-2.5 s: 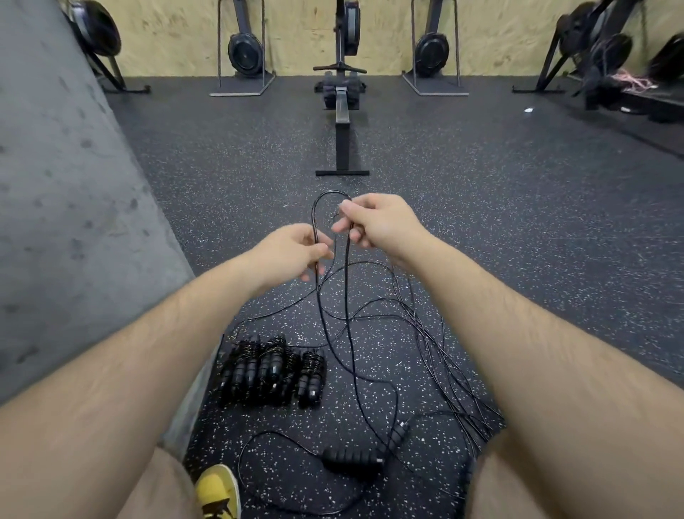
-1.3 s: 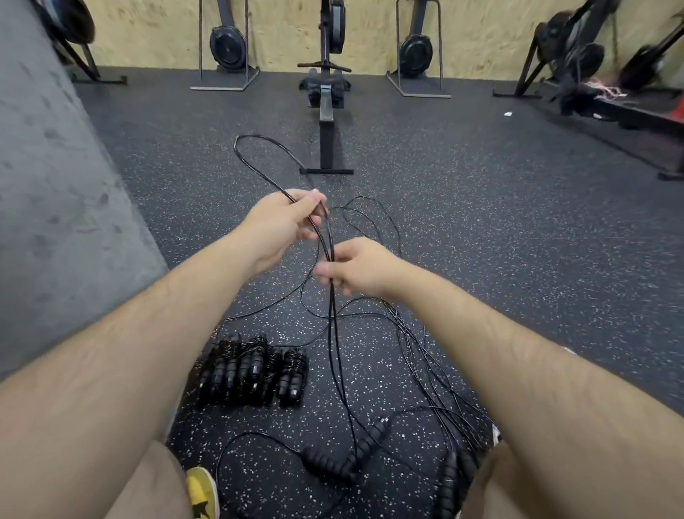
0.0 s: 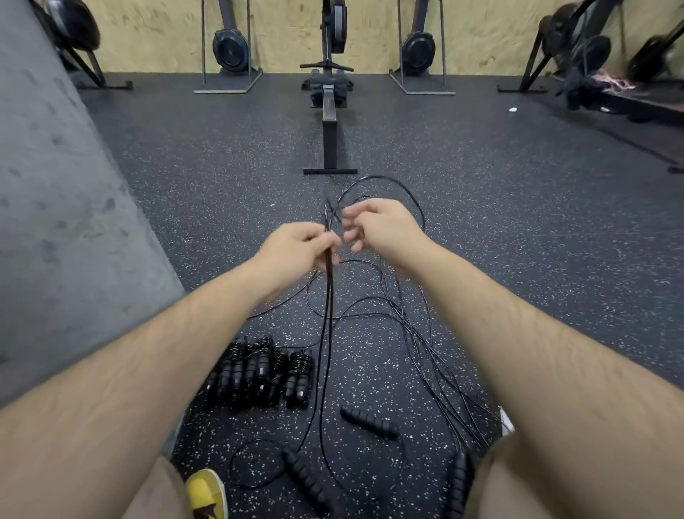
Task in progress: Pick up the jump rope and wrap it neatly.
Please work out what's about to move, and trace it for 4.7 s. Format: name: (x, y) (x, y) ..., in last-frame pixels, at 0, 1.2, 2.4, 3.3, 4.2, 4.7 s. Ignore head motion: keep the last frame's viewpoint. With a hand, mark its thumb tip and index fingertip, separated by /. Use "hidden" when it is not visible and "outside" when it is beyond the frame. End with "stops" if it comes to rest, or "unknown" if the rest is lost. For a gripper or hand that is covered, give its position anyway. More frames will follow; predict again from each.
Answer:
black jump rope with foam handles: (326, 342) (342, 324) (329, 337) (336, 335) (332, 312) (333, 311)
left hand: (330, 239)/(339, 249) (335, 243)/(347, 250) (343, 265)/(343, 276) (346, 256)/(343, 270) (336, 262)/(332, 260) (324, 219)/(330, 212)
right hand: (358, 223)/(346, 220) (326, 237)/(334, 245) (341, 220)/(334, 227) (343, 207)/(338, 212) (327, 222)/(337, 228) (334, 240)/(340, 242)

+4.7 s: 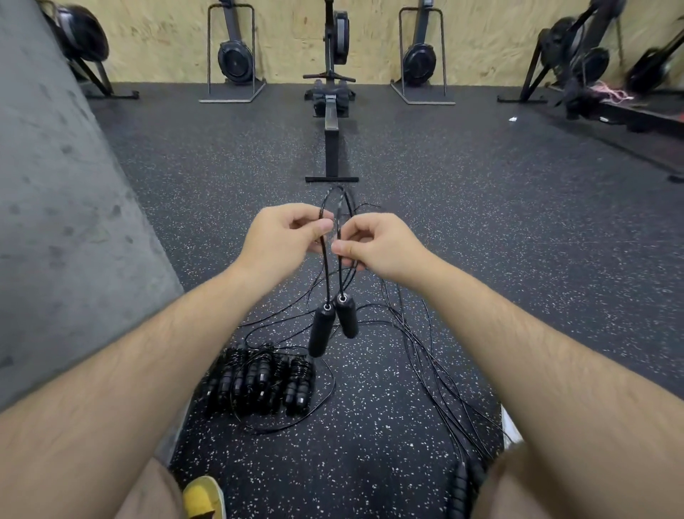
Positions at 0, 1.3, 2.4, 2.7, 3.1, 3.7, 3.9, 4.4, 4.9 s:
black jump rope with foam handles: (333, 317) (333, 287) (371, 290) (341, 262) (341, 247) (321, 205) (313, 206) (278, 227) (302, 225)
left hand: (324, 226)/(330, 219) (326, 210)/(332, 221) (322, 296)/(359, 241) (322, 283)/(320, 251) (326, 269)/(318, 231) (308, 227)/(296, 205) (303, 224)/(295, 201) (282, 247)/(270, 201) (298, 256)/(282, 201)
right hand: (335, 247)/(340, 249) (323, 291)/(324, 274) (343, 291)/(348, 286) (344, 302)/(357, 248) (363, 258)/(356, 237) (271, 299)/(282, 252) (232, 294)/(226, 303) (306, 229)/(293, 257) (317, 217)/(331, 236)

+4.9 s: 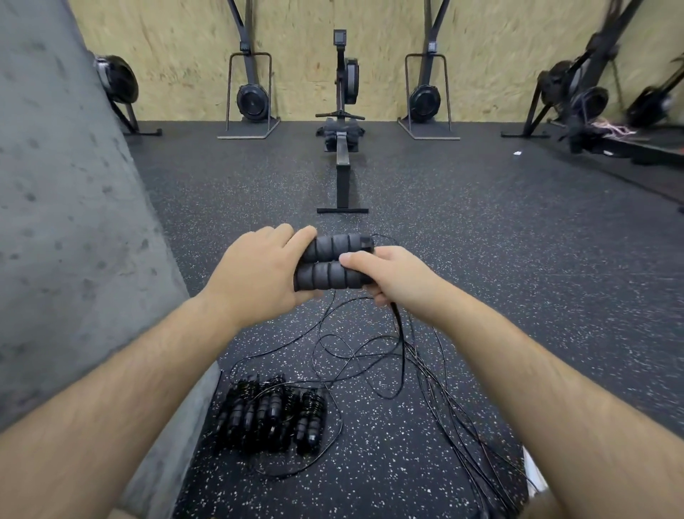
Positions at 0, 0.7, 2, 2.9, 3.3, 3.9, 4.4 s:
black jump rope with foam handles: (325, 262) (331, 266) (336, 294) (346, 298) (346, 305) (363, 301) (350, 264)
left hand: (320, 291)/(306, 239) (346, 292)/(330, 230) (345, 319)/(332, 278) (357, 325)/(334, 277) (358, 327)/(337, 283) (377, 327)/(360, 277) (369, 285)/(333, 245)
right hand: (340, 256)/(353, 274) (355, 263)/(379, 277) (352, 323)/(370, 292) (359, 330)/(375, 297) (388, 273)/(382, 279) (393, 263)/(388, 267) (362, 303)/(355, 308)

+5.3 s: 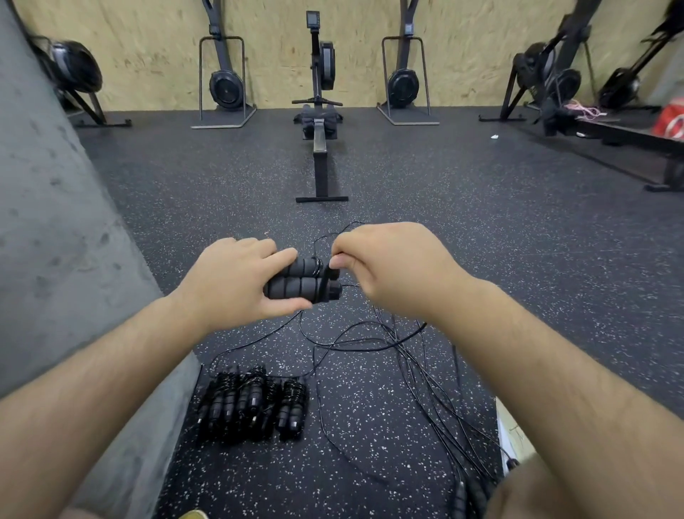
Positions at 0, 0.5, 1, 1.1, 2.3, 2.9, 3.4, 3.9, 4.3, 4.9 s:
black jump rope with foam handles: (299, 280) (318, 301) (307, 259) (302, 256) (322, 309) (304, 254) (279, 240) (288, 259) (314, 298) (322, 262)
left hand: (308, 300)/(281, 265) (328, 326)/(311, 280) (314, 283)/(300, 235) (309, 278)/(291, 230) (324, 329)/(317, 279) (304, 282)/(296, 219) (280, 265)/(268, 211) (286, 284)/(285, 231) (302, 321)/(317, 269) (324, 301)/(310, 226)
right hand: (331, 250)/(334, 255) (341, 255)/(339, 263) (328, 290)/(325, 302) (312, 284)/(306, 302) (335, 262)/(338, 267) (314, 278)/(310, 291) (305, 272)/(294, 295) (310, 278)/(322, 280) (313, 262)/(325, 260) (341, 277)/(337, 279)

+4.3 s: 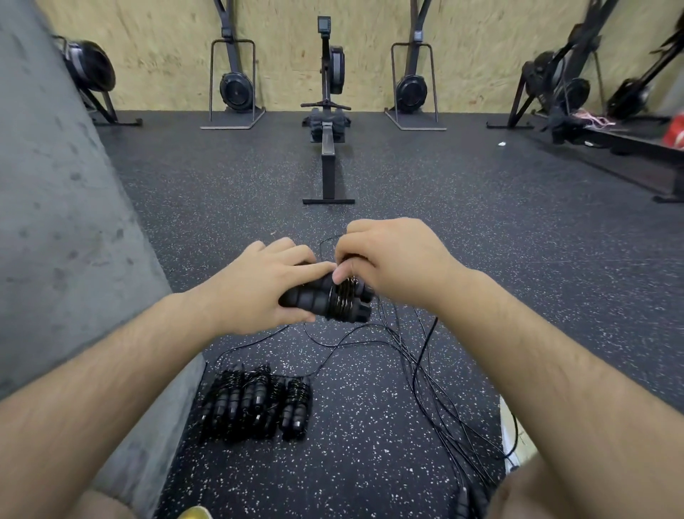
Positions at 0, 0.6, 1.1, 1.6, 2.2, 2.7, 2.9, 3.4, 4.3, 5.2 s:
black jump rope with foam handles: (326, 296) (336, 262) (299, 244) (307, 274) (339, 306) (303, 247) (293, 250) (312, 276) (320, 253) (334, 302)
left hand: (313, 319)/(330, 269) (339, 299)/(325, 226) (297, 273)/(287, 215) (294, 305)/(308, 246) (327, 333)/(344, 265) (301, 279)/(290, 222) (289, 282)/(282, 223) (297, 303)/(313, 246) (306, 285)/(299, 232) (306, 313)/(321, 285)
right hand: (327, 261)/(338, 259) (353, 277)/(350, 279) (315, 280)/(315, 304) (327, 267)/(341, 278) (347, 259)/(353, 269) (307, 290)/(307, 307) (304, 287)/(304, 308) (331, 256)/(336, 263) (313, 289)/(305, 306) (343, 251)/(339, 256)

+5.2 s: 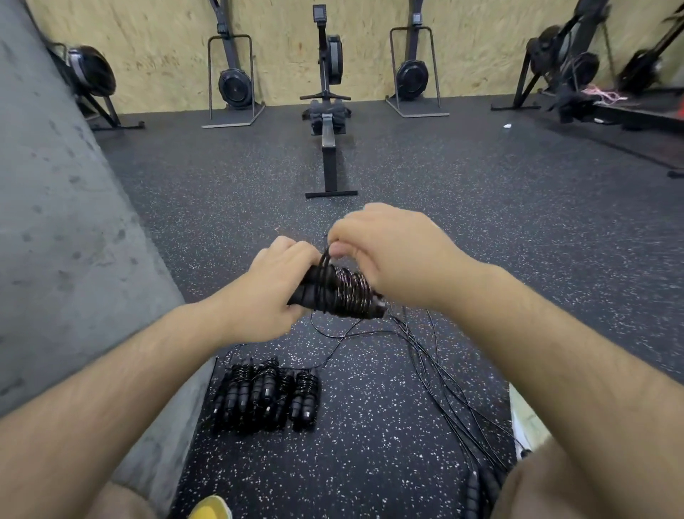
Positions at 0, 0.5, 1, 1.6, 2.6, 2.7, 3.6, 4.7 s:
black jump rope with foam handles: (331, 291) (369, 258) (291, 193) (260, 196) (286, 205) (288, 206) (290, 201) (275, 190)
left hand: (305, 304)/(319, 275) (354, 300)/(343, 227) (291, 217)/(297, 167) (260, 200)/(265, 168) (281, 209)/(288, 170) (271, 223)/(287, 174) (278, 218)/(291, 166) (269, 211)/(276, 156)
right hand: (336, 239)/(333, 245) (375, 261)/(376, 275) (305, 236)/(316, 248) (247, 284)/(262, 235) (306, 221)/(296, 194) (315, 216)/(307, 201) (314, 225)/(306, 219) (281, 235)/(273, 207)

